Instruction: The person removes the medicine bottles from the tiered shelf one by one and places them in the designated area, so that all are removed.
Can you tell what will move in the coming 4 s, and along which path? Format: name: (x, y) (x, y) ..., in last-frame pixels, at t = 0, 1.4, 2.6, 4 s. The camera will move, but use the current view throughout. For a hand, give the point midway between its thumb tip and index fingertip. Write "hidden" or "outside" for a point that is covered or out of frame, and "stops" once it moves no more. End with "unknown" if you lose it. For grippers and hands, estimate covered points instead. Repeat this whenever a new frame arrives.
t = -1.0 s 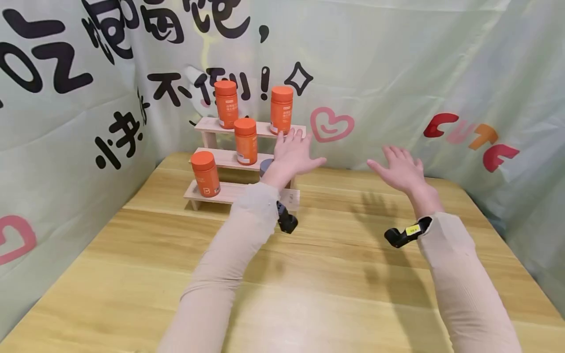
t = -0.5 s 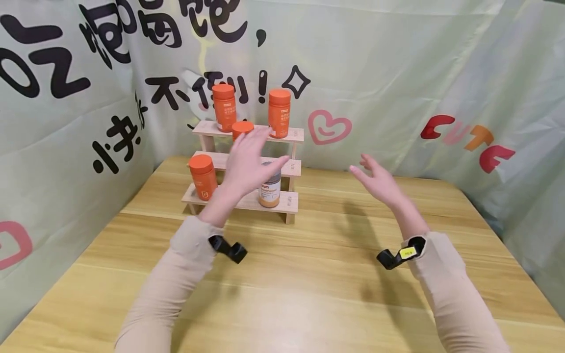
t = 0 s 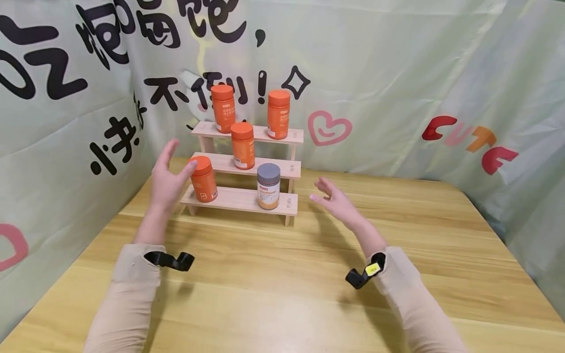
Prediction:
three-tier wooden shelf: (246, 169) (246, 168) (256, 172) (293, 181)
orange medicine bottle: (278, 115) (278, 115) (290, 118) (332, 126)
orange medicine bottle: (223, 109) (223, 109) (234, 112) (273, 118)
orange medicine bottle: (243, 146) (243, 146) (252, 150) (293, 157)
orange medicine bottle: (204, 179) (204, 179) (213, 184) (251, 192)
white bottle with gray cap: (268, 186) (268, 186) (278, 192) (321, 202)
left hand: (190, 150) (198, 191) (206, 197) (239, 205)
right hand: (320, 186) (297, 203) (309, 208) (349, 220)

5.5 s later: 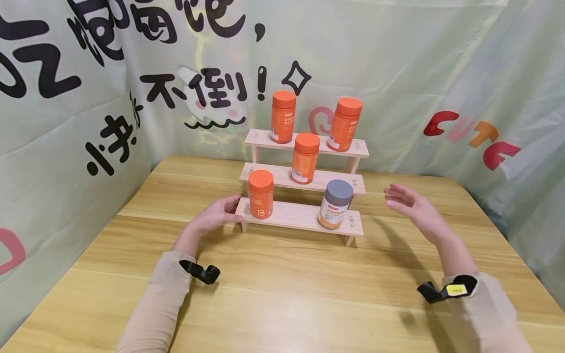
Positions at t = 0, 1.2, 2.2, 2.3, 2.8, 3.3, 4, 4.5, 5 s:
orange medicine bottle: (344, 125) (344, 124) (353, 124) (359, 123) (395, 131) (406, 163) (392, 195) stops
right hand: (394, 192) (364, 118) (359, 115) (365, 113) (400, 121) (412, 156) (401, 190) (402, 190) (417, 178)

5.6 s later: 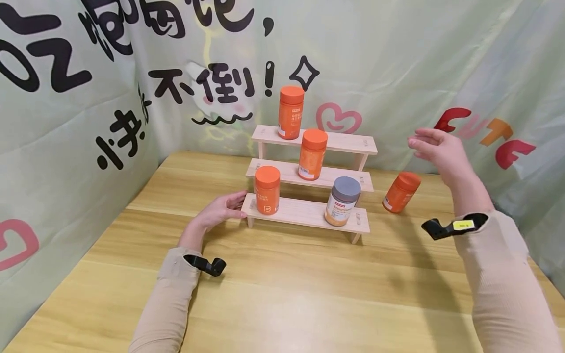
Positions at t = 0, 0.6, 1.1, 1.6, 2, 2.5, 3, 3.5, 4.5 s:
orange medicine bottle: (290, 113) (290, 113) (290, 113) (290, 114) (290, 114) (290, 115) (305, 103) (342, 102) (425, 127)
right hand: (418, 135) (363, 104) (323, 102) (304, 103) (299, 100) (294, 101) (311, 89) (352, 89) (441, 112)

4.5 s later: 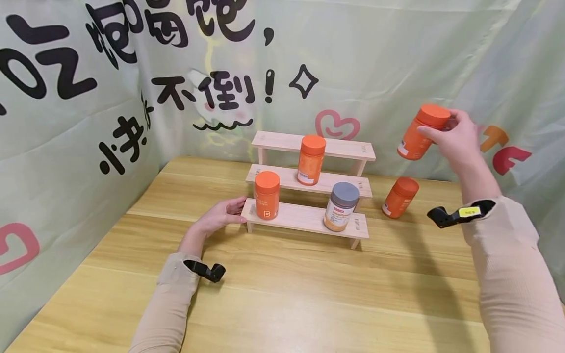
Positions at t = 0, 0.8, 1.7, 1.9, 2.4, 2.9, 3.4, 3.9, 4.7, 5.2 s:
orange medicine bottle: (422, 132) hidden (437, 205) stops

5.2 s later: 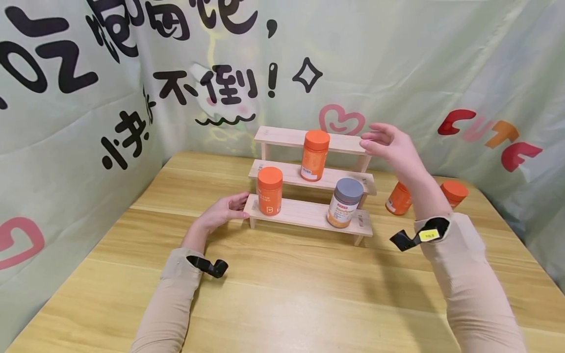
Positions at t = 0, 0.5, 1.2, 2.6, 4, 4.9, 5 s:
orange medicine bottle: (314, 156) (314, 156) (315, 156) (355, 144) (447, 192) (441, 215) (440, 217)
right hand: (371, 132) (340, 131) (321, 141) (364, 129) (463, 175) (457, 204) (456, 206)

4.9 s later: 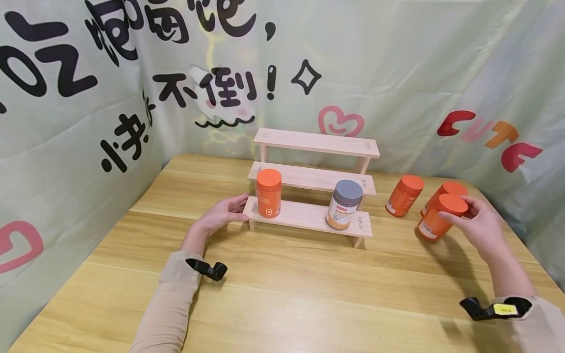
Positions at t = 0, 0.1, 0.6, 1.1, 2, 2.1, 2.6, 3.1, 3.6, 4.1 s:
right hand: (457, 205) (456, 208) (452, 212) (455, 210) (468, 191) (465, 188) (438, 176) (404, 176) (377, 186) (362, 194)

